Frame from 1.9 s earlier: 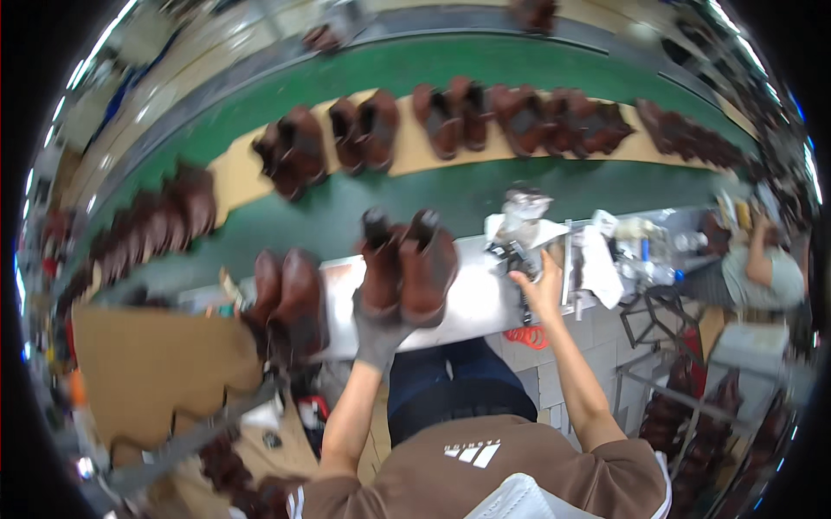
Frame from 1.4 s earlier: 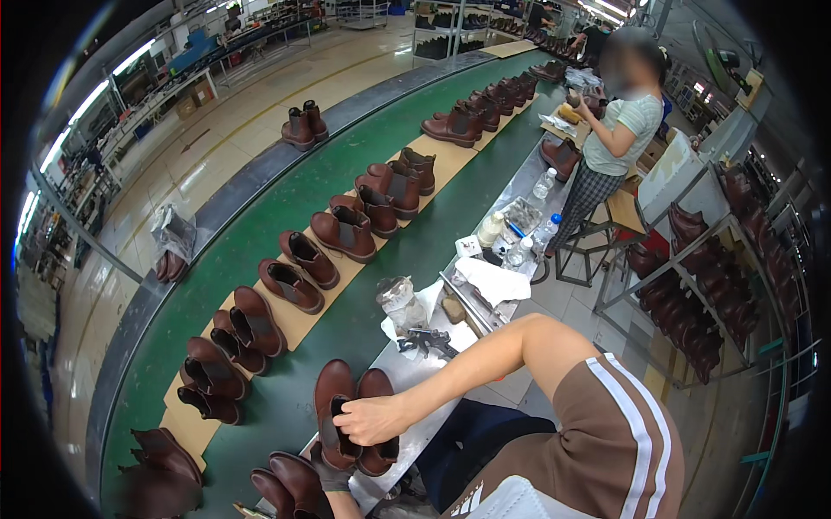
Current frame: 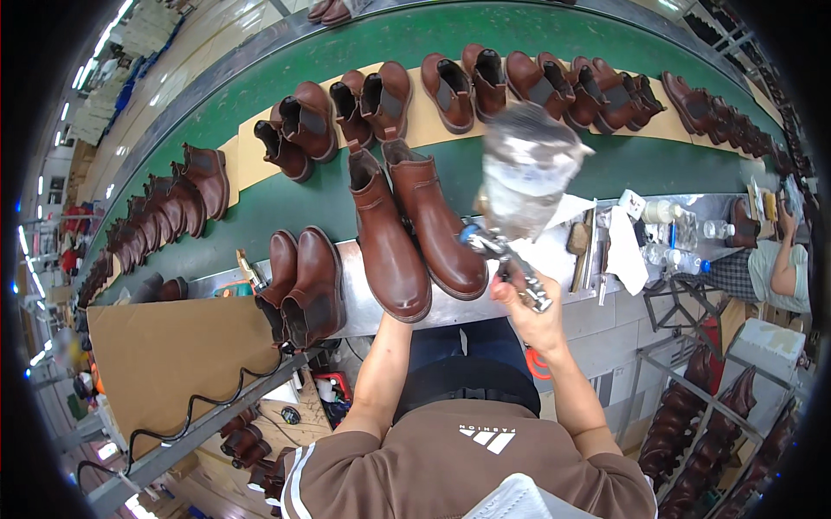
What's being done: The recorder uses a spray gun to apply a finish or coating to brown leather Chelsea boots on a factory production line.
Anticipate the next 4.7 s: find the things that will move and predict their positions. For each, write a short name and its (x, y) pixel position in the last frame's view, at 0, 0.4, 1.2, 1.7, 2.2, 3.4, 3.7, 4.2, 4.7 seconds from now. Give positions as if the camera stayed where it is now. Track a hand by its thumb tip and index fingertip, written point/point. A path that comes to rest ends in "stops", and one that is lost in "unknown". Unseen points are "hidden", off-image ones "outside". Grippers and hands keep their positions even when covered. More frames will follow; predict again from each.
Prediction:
spray gun with wrapped cup: (519, 214) (527, 203) (491, 226) (471, 221) (507, 203) (443, 216) (460, 195) (509, 179) (527, 217)
right hand: (496, 286)/(498, 278) (494, 284)/(501, 259) (484, 314)/(493, 279) (462, 314)/(469, 274) (461, 302)/(481, 260) (449, 313)/(456, 275) (434, 310)/(442, 254) (496, 246)/(500, 237) (524, 262)/(526, 258)

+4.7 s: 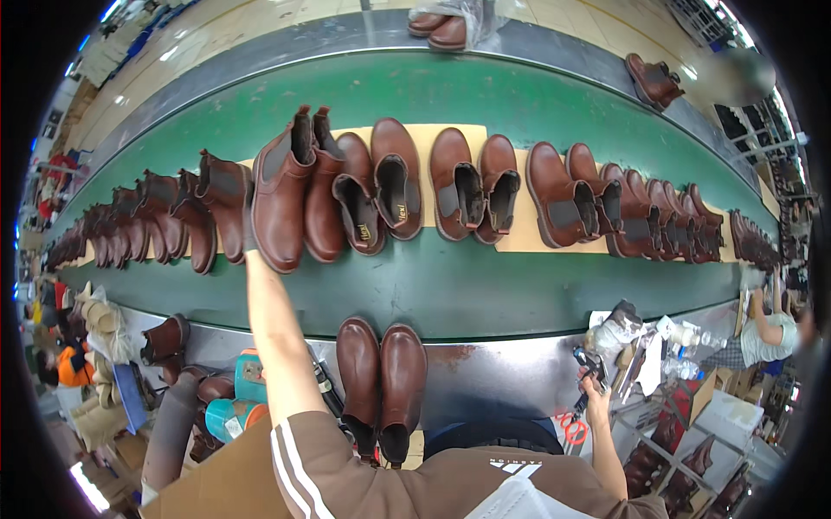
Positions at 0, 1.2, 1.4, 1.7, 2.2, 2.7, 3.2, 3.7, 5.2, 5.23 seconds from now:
spray gun with wrapped cup: (604, 348) (569, 332) stops
pair of brown Chelsea boots: (379, 188) (379, 188) (379, 188) (379, 188) (379, 188) (379, 188) (360, 181) (361, 182) (363, 190) (363, 190)
white wiping cloth: (649, 363) (648, 357) (644, 357) (648, 352) (612, 341) stops
purple thread snips: hidden hidden hidden hidden (641, 351) (645, 286) (359, 203) (354, 210) (607, 358) (606, 357)
right hand: (587, 379)/(586, 372) (639, 367)/(650, 362) (637, 365)/(644, 360) (650, 365)/(652, 363) (634, 359)/(638, 361) (652, 308)/(649, 295) (370, 215)/(387, 198) (367, 216)/(382, 204) (601, 369)/(611, 357) (600, 369)/(610, 357)

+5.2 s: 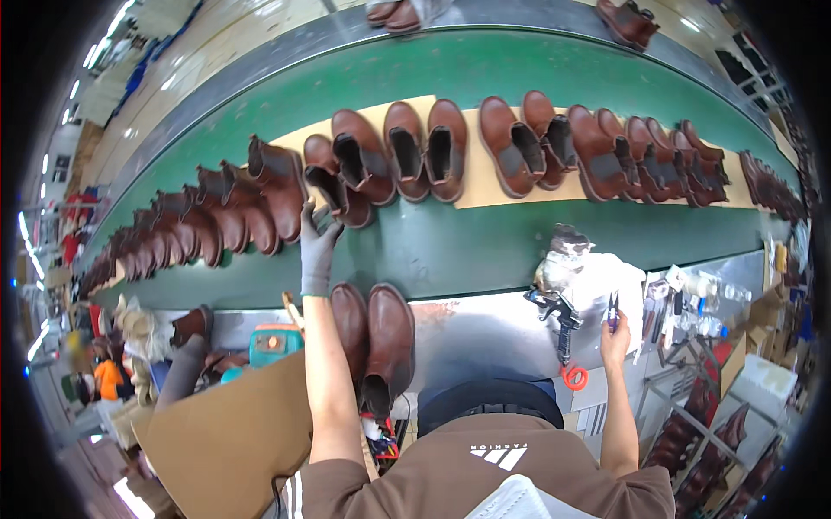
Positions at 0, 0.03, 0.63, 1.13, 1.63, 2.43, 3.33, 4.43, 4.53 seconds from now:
purple thread snips: (613, 313) (613, 312) (614, 315) (613, 306) (616, 285) (635, 300) (613, 314) (595, 317) (595, 317)
left hand: (341, 224)/(318, 199) (337, 228)/(314, 202) (361, 245)/(329, 203) (446, 408)/(440, 399) (416, 432)/(387, 442) (402, 424)/(379, 429) (459, 371)/(412, 371) (497, 317)/(503, 330) (499, 316)/(505, 327)
right hand: (607, 325)/(618, 312) (607, 324)/(617, 311) (608, 327)/(621, 312) (608, 320)/(616, 301) (617, 303)/(621, 280) (633, 315)/(638, 294) (609, 331)/(623, 312) (637, 304)/(648, 293) (632, 299)/(641, 292)

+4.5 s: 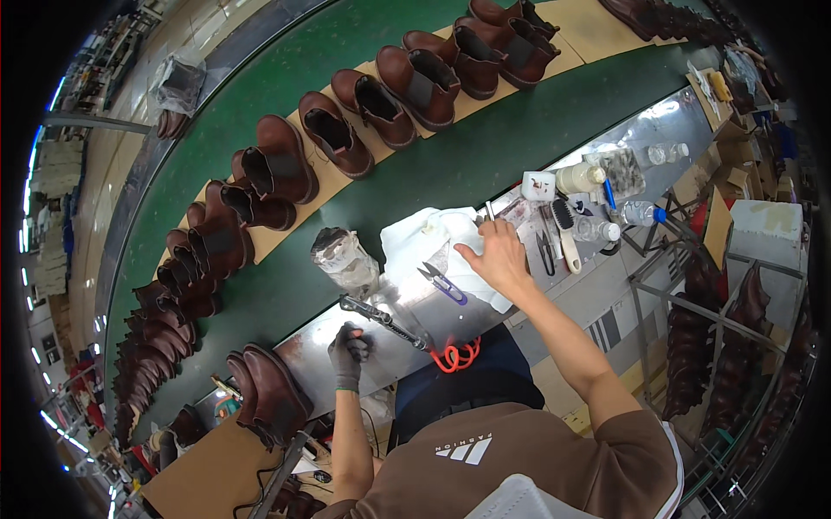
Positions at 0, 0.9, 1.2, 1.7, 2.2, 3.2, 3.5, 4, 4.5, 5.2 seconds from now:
white wiping cloth: (454, 253) (491, 288) (518, 256) (521, 323) (566, 296) (614, 268) (439, 203) (366, 195) (403, 171) (460, 135)
left hand: (341, 327)/(356, 332) (501, 279)/(528, 254) (506, 280)/(518, 233) (527, 325)/(563, 312) (560, 342)/(574, 329) (475, 321)/(478, 303) (362, 251)/(352, 233) (327, 327)/(327, 318) (334, 330)/(339, 327) (329, 328)/(337, 327)
right hand: (473, 245)/(484, 231) (525, 292)/(510, 275) (547, 278)/(543, 278) (532, 336)/(535, 312) (604, 271)/(604, 252) (615, 230)/(617, 219) (408, 186)/(397, 155) (334, 164)/(329, 160) (391, 129)/(384, 119) (473, 93)/(459, 86)

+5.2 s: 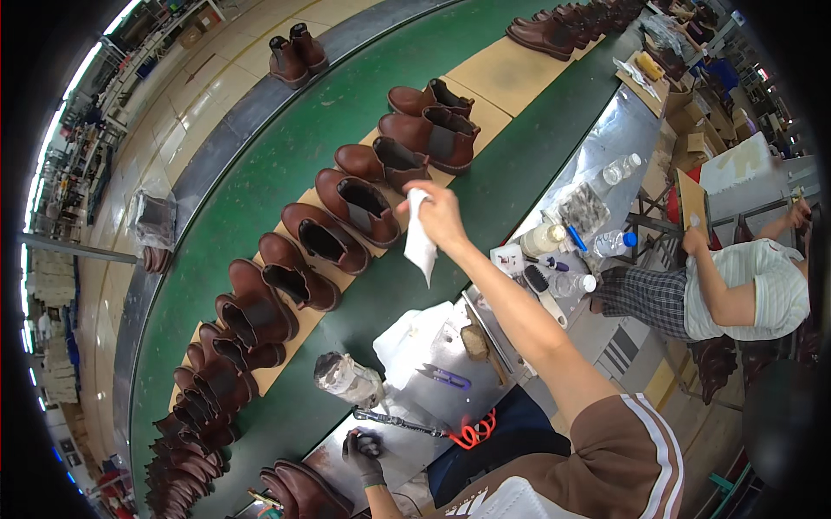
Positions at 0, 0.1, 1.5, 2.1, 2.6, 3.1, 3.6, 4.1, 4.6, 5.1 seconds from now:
pair of brown Chelsea boots: (201, 405) (201, 405) (201, 405) (201, 405) (201, 405) (201, 405) (201, 405) (201, 405) (201, 405) (192, 426)
white wiping cloth: (419, 239) (439, 206) (516, 117) (496, 123) (500, 130) (516, 86) (474, 107) (492, 324) (426, 430) (426, 430)
single brown Chelsea boot: (430, 100) (430, 100) (430, 100) (430, 100) (427, 104) (464, 102) (501, 132) (482, 138) stops
right hand: (418, 197)/(405, 192) (438, 170)/(428, 163) (507, 83)/(490, 75) (470, 105)/(464, 112) (488, 122)/(457, 106) (494, 74)/(488, 79) (473, 81)/(466, 83) (485, 301)/(465, 284) (419, 411)/(391, 393) (446, 461)/(430, 440)

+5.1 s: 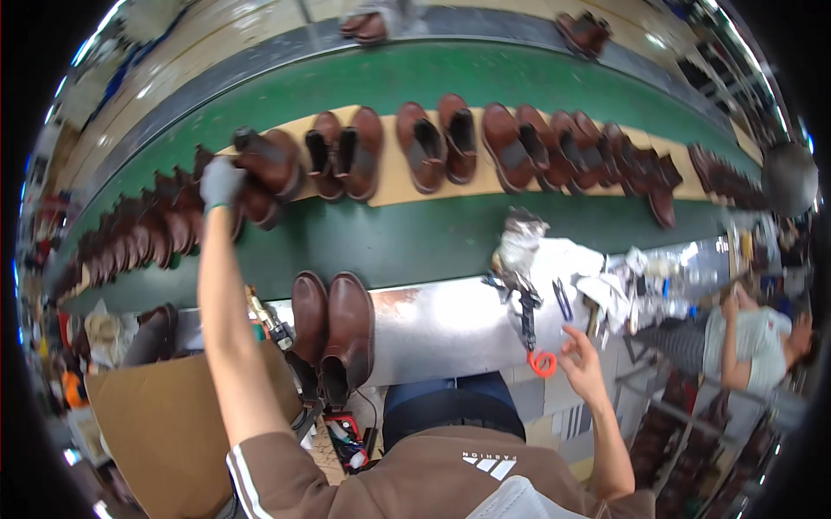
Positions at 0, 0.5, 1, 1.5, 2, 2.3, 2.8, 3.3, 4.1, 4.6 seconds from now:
spray gun with wrapped cup: (519, 259) (519, 259) (519, 259) (519, 259) (519, 259) (519, 259) (519, 259) (519, 259) (516, 264) (598, 307)
pair of brown Chelsea boots: (264, 173) (349, 298) (453, 326) (448, 319) (424, 327) (428, 326) (436, 323) (441, 328) (438, 320) (449, 312)
left hand: (241, 167)/(239, 160) (299, 332)/(301, 316) (468, 398)/(473, 387) (378, 338)/(412, 346) (379, 329)/(407, 329) (390, 342)/(404, 336) (423, 300)/(377, 277) (417, 297)/(386, 269) (412, 281)/(423, 276) (423, 261)/(434, 256)
right hand: (563, 356)/(563, 330) (538, 309)/(528, 318) (531, 314)/(521, 321) (498, 301)/(478, 313) (503, 313)/(484, 298) (501, 307)/(480, 297) (444, 300)/(468, 270) (460, 309)/(489, 257) (513, 326)/(523, 314) (542, 360)/(545, 343)

